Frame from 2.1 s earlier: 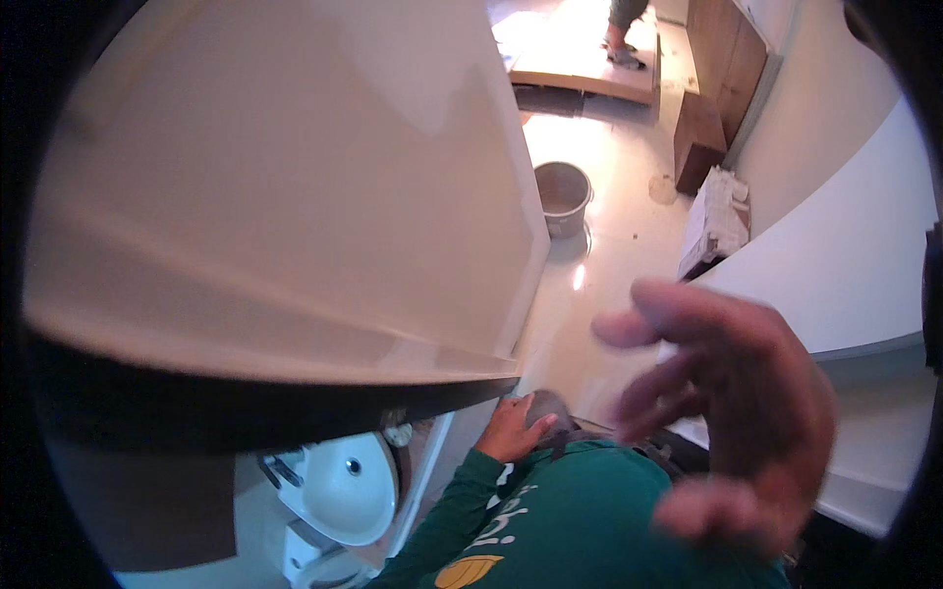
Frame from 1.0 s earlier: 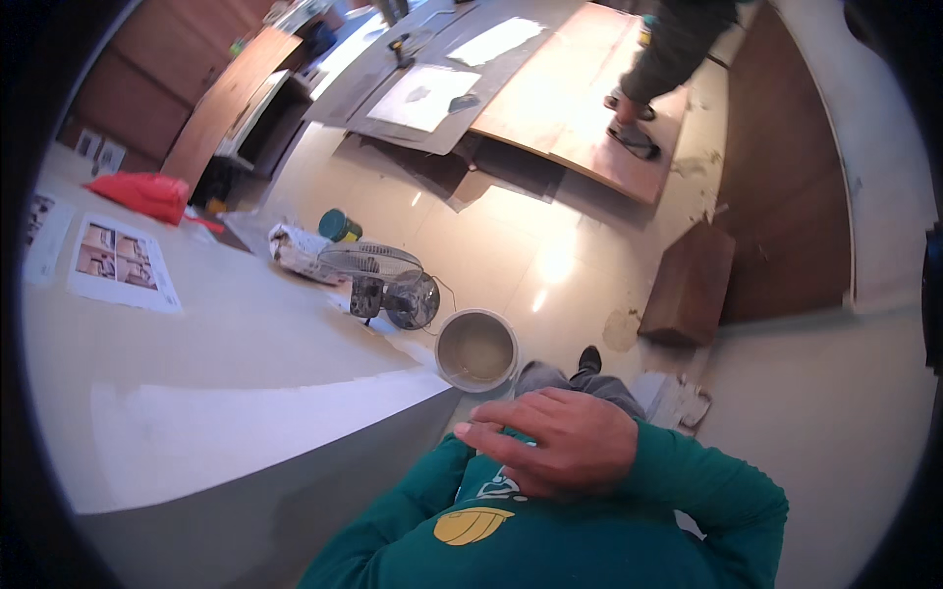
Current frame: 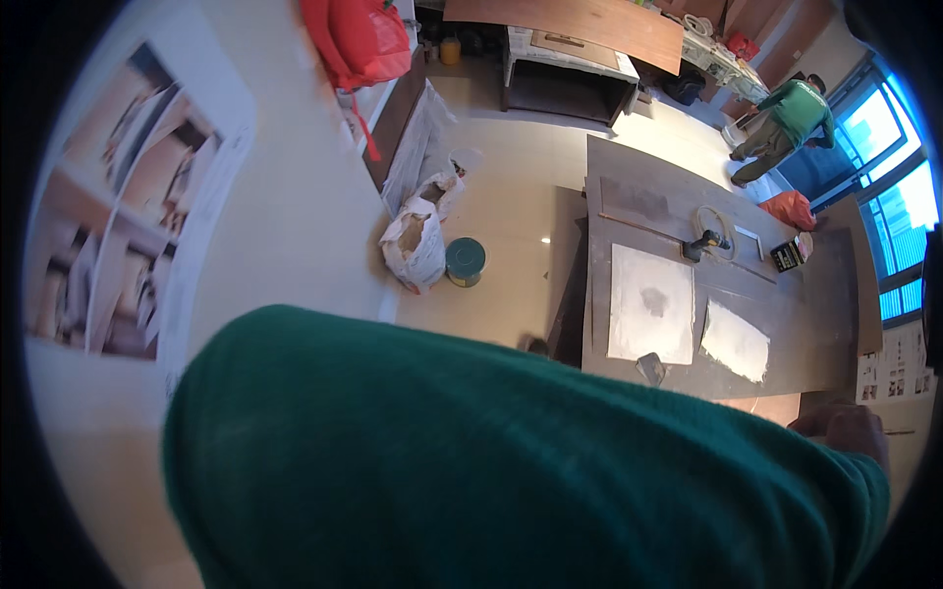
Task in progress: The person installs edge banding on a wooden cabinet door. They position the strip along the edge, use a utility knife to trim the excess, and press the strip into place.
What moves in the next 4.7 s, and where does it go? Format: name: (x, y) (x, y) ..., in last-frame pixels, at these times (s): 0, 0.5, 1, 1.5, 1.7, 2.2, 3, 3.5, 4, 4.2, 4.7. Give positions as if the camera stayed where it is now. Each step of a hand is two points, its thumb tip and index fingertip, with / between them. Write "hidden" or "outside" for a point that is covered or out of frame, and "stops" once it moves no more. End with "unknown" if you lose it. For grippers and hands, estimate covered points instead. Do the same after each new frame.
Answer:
left hand: (789, 505)/(785, 484) (561, 114)/(560, 106) (478, 124)/(478, 136) (475, 45)/(478, 45) (483, 49)/(484, 50) (462, 53)/(454, 65) (403, 53)/(401, 61) (423, 30)/(419, 39) outside outside outside/(527, 8)
right hand: (613, 473)/(614, 472) (654, 296)/(658, 302) (584, 169)/(589, 174) (578, 153)/(584, 162) (578, 102)/(582, 109) (525, 62)/(527, 66) outside outside outside outside outside/(536, 1)

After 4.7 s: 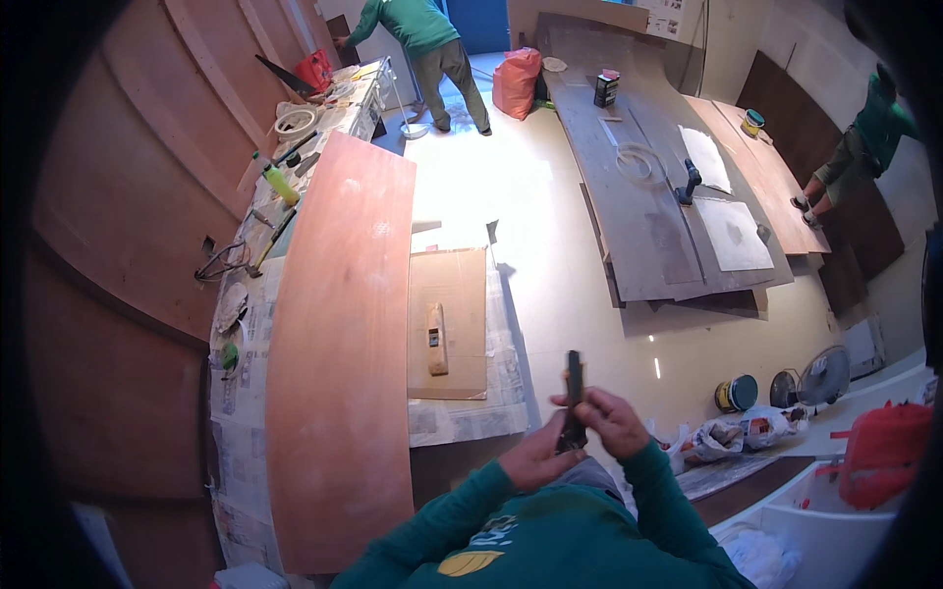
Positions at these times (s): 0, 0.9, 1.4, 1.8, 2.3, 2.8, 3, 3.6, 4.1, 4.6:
black and yellow utility knife: (573, 398) (757, 297) (806, 315) (833, 313) (858, 333) (865, 331) (873, 319) stops
left hand: (585, 450)/(586, 420) (677, 310)/(666, 302) (750, 288)/(743, 287) (772, 289)/(773, 290) (818, 286)/(815, 288) (864, 269)/(863, 270) (862, 274)/(863, 274) (852, 255)/(855, 252) (844, 263)/(843, 264) (850, 251)/(850, 249)
right hand: (581, 406)/(564, 404) (760, 315)/(754, 325) (801, 329)/(789, 336) (822, 327)/(818, 332) (846, 340)/(842, 337) (857, 340)/(853, 336) (865, 328)/(861, 326) (866, 322)/(861, 327) stops

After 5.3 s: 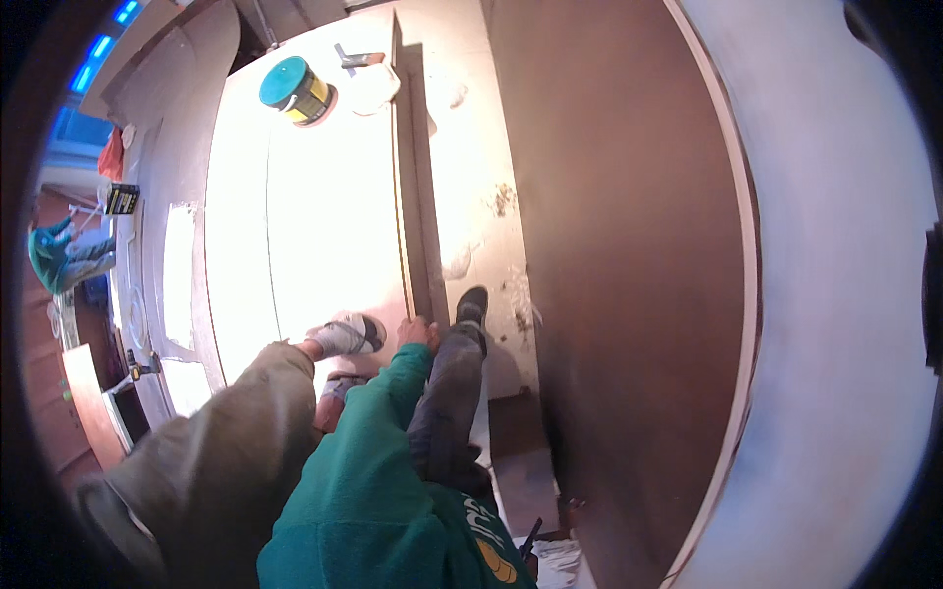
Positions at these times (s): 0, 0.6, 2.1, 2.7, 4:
black and yellow utility knife: (530, 536) (587, 367) outside (463, 5) outside
left hand: (433, 327)/(423, 329) (397, 321)/(394, 330) outside outside outside
right hand: (530, 542)/(530, 553) (577, 376)/(580, 370) outside (444, 2)/(463, 15) outside

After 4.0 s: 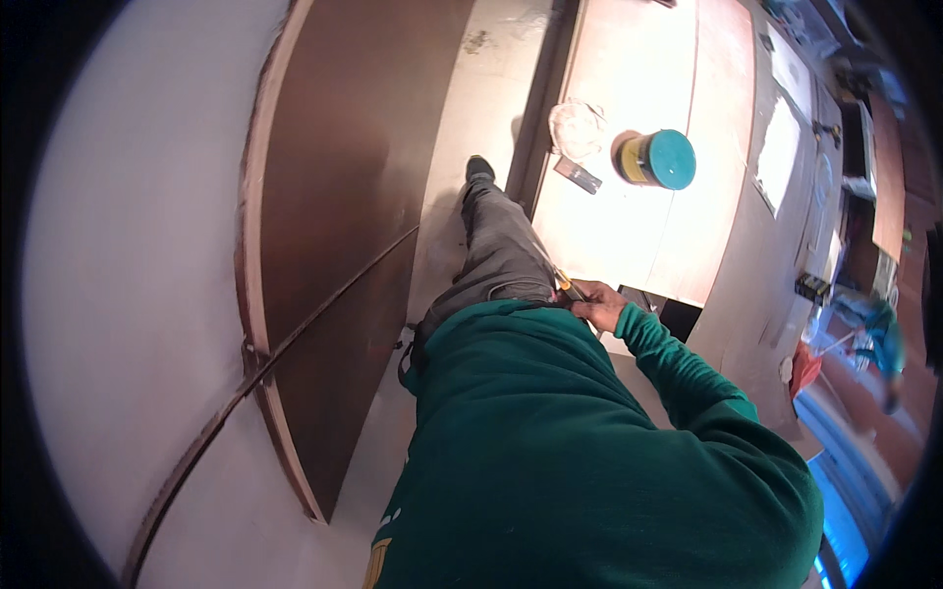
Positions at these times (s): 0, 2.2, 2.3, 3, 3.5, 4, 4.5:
black and yellow utility knife: (569, 287) (590, 188) (592, 190) (574, 184) (584, 156) (599, 121) (614, 114)
small rectangular sanding block: (578, 175) (578, 175) (578, 175) (568, 177) (587, 135) (594, 110) (604, 111)
left hand: (423, 384)/(420, 374) (456, 315)/(462, 308) (454, 321)/(460, 315) (454, 354)/(461, 353) (454, 341)/(459, 335) (464, 336)/(469, 330) (461, 249)/(464, 254)
right hand: (572, 311)/(552, 297) (590, 202)/(597, 192) (585, 204)/(594, 191) (580, 198)/(586, 181) (583, 166)/(601, 158) (593, 132)/(611, 125) (605, 128)/(621, 119)

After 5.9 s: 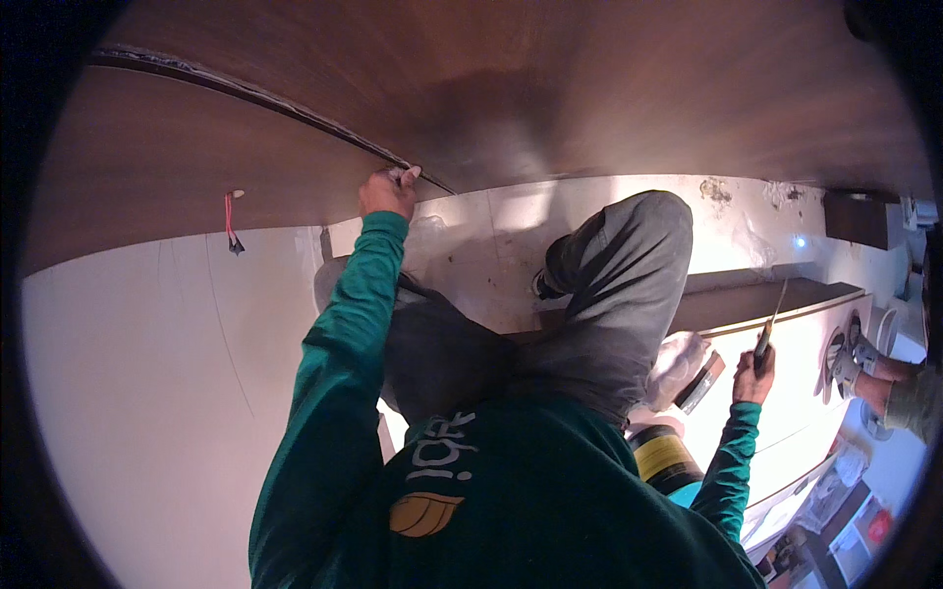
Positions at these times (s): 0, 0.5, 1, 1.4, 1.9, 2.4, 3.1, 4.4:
black and yellow utility knife: (765, 339) (531, 193) (488, 198) (485, 198) (488, 186) (490, 184) (485, 192) (476, 183)
left hand: (415, 173)/(406, 175) (392, 156)/(373, 171) (391, 157)/(367, 177) (383, 162)/(373, 169) (390, 154)/(371, 171) (399, 148)/(375, 167) (394, 158)/(369, 179) (387, 152)/(372, 171)
right hand: (745, 353)/(756, 340) (545, 203)/(551, 197) (491, 204)/(502, 196) (485, 201)/(494, 194) (483, 194)/(497, 189) (488, 194)/(497, 180) (480, 200)/(494, 196) (479, 185)/(491, 194)

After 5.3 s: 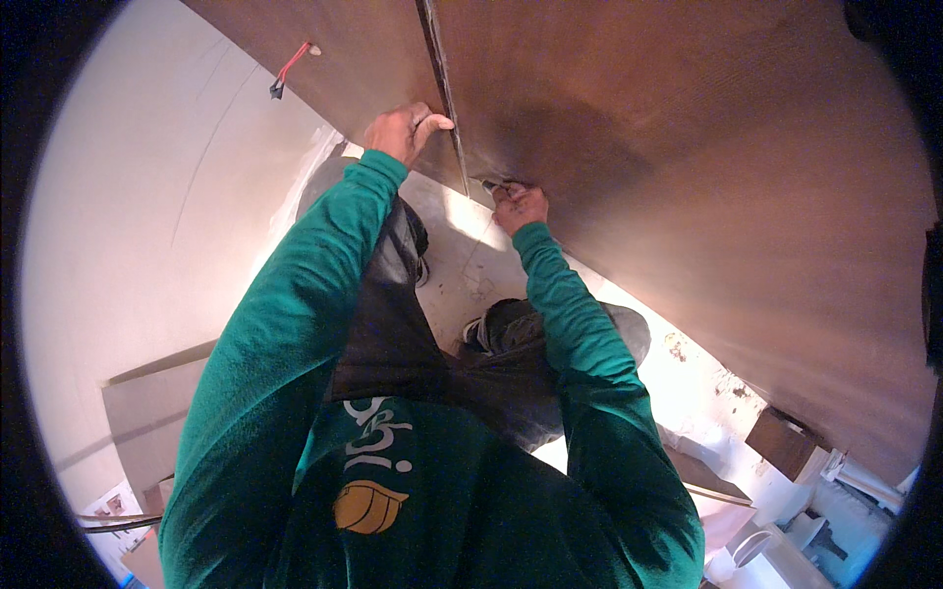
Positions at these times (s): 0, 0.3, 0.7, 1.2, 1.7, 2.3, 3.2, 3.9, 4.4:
black and yellow utility knife: (495, 186) (498, 183) (495, 175) (499, 159) (503, 143) (514, 114) (813, 163) hidden hidden
left hand: (447, 120)/(426, 122) (440, 123)/(432, 122) (443, 122)/(434, 122) (444, 121)/(436, 121) (445, 122)/(433, 122) (445, 124)/(435, 124) (442, 134)/(443, 132) outside outside
right hand: (496, 192)/(500, 192) (500, 187)/(502, 191) (500, 179)/(505, 180) (506, 165)/(508, 166) (516, 146)/(515, 149) (528, 113)/(529, 117) (835, 270)/(793, 151) unknown

